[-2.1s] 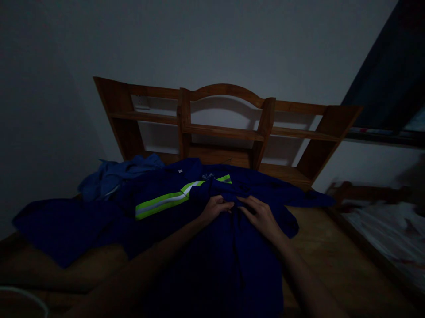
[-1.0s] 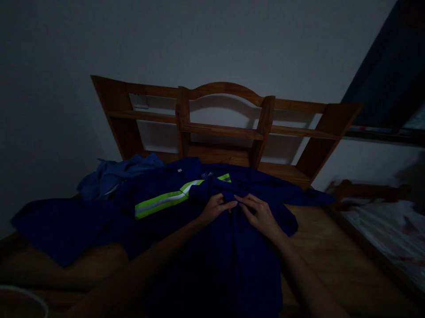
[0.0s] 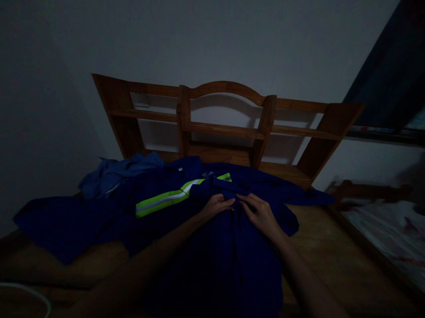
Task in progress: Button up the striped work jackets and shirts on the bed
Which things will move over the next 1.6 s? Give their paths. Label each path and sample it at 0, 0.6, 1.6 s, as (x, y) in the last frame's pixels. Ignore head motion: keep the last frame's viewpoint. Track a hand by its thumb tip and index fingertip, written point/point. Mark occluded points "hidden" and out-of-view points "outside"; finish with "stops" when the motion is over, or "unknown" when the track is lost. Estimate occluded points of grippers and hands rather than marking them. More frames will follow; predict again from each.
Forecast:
left hand: (235, 201)/(236, 200) (238, 205)/(233, 209) (233, 196)/(234, 201)

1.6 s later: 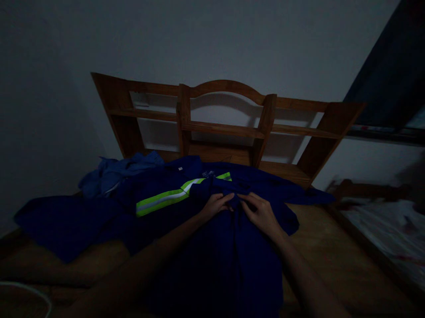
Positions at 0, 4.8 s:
dark blue work jacket with reflective stripes: (209, 221) (127, 199)
left hand: (234, 195)/(234, 200) (102, 207)/(117, 191)

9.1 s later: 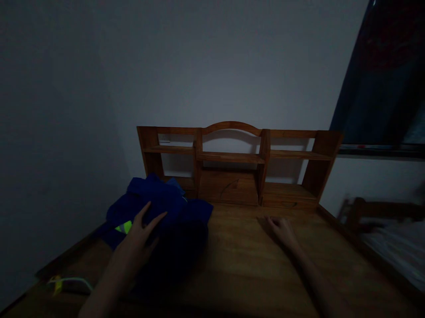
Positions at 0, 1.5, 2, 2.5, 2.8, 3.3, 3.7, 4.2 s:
dark blue work jacket with reflective stripes: (161, 226) (227, 259) (234, 187) (237, 223) (230, 224) (231, 222) (231, 229) (231, 229)
right hand: (267, 218)/(270, 230) (254, 226)/(251, 226) unknown

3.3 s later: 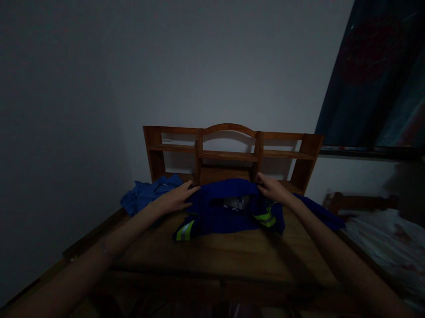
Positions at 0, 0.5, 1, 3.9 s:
dark blue work jacket with reflective stripes: (229, 208) (230, 214) (229, 214) (244, 142)
left hand: (191, 202)/(200, 190) (199, 189)/(201, 187) (196, 193)/(205, 190) unknown
right hand: (259, 187)/(255, 182) (259, 196)/(255, 195) (261, 203)/(251, 200) outside

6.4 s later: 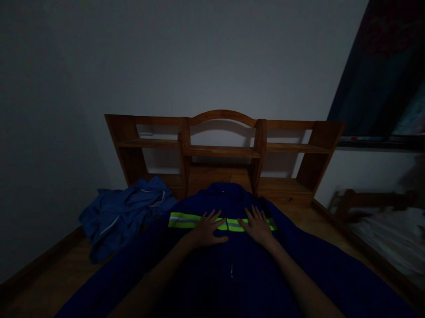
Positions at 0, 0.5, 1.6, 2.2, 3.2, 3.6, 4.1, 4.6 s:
dark blue work jacket with reflective stripes: (227, 252) (227, 258) (231, 257) (228, 260) stops
left hand: (226, 240)/(228, 219) (228, 234)/(229, 231) (233, 221)/(232, 218) (230, 230)/(230, 226) (231, 226)/(229, 226) stops
right hand: (242, 221)/(245, 207) (243, 233)/(235, 235) (240, 222)/(236, 222) (234, 227)/(235, 225) stops

